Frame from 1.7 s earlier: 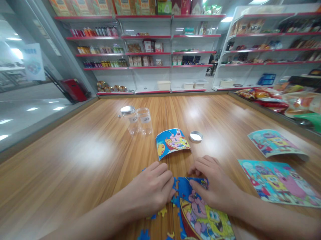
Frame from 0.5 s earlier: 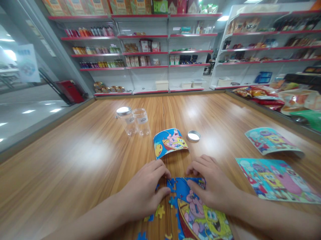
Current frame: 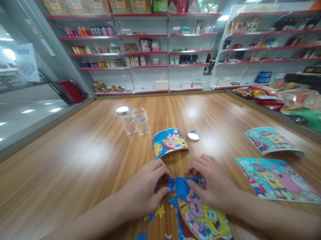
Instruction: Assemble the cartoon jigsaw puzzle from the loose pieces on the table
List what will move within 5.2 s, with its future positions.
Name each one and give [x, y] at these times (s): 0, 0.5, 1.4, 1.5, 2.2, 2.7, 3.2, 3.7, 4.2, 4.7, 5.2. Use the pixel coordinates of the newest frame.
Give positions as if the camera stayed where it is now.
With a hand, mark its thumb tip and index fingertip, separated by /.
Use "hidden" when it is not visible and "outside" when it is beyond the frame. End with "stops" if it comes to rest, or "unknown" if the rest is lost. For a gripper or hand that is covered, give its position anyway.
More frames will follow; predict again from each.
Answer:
left hand: [166, 188]/[169, 182] [165, 185]/[167, 182] [159, 182]/[164, 183] [160, 184]/[163, 182] [160, 184]/[162, 182] [162, 181]/[164, 182] [167, 184]/[170, 178] [164, 184]/[169, 180] [170, 181]/[172, 181] [168, 182]/[172, 179] [171, 188]/[176, 183]
right hand: [193, 181]/[191, 178] [193, 180]/[192, 178] [187, 208]/[171, 190] [187, 207]/[171, 191] [187, 210]/[172, 187] [187, 211]/[170, 187] [192, 185]/[182, 170] stops

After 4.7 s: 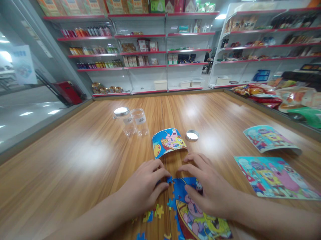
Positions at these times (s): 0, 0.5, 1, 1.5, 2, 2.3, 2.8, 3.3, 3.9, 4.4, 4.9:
blue jigsaw piece: [170, 180] [171, 183] [174, 182] [173, 183] [173, 185] [168, 188] [168, 188] [168, 188] [169, 183] [170, 179] [168, 186]
left hand: [167, 182]/[172, 179] [170, 188]/[175, 183] [170, 186]/[176, 186] [169, 186]/[174, 181] [168, 185]/[175, 180] [158, 174]/[163, 173] [153, 203]/[166, 206] [155, 184]/[158, 181] [162, 181]/[164, 184] [168, 176]/[171, 174] [166, 179]/[173, 174]
right hand: [192, 186]/[180, 172] [191, 186]/[180, 172] [191, 186]/[181, 171] [191, 187]/[179, 185] stops

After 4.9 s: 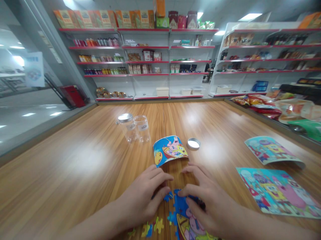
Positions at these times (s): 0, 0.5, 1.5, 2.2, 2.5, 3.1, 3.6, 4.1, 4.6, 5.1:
blue jigsaw piece: [169, 197] [158, 197] [158, 197] [158, 197] hidden hidden hidden hidden hidden hidden
solid blue jigsaw piece: outside outside outside hidden hidden [154, 191] [169, 193] [167, 192] [169, 194] [172, 195]
left hand: [167, 189]/[174, 184] [135, 167]/[136, 171] [122, 189]/[126, 183] outside [166, 238]/outside [164, 192]/[162, 198] [168, 195]/[172, 191] [164, 190]/[173, 189] [169, 197]/[172, 192] [172, 199]/[174, 192]

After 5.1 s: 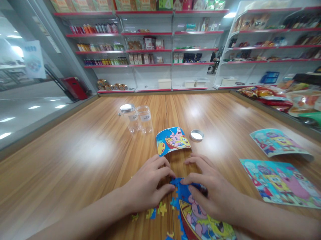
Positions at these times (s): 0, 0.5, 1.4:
solid blue jigsaw piece: [175, 183] [174, 180] [166, 182]
left hand: [175, 186]/[177, 180] [170, 180]/[175, 177] [152, 165]/[153, 168]

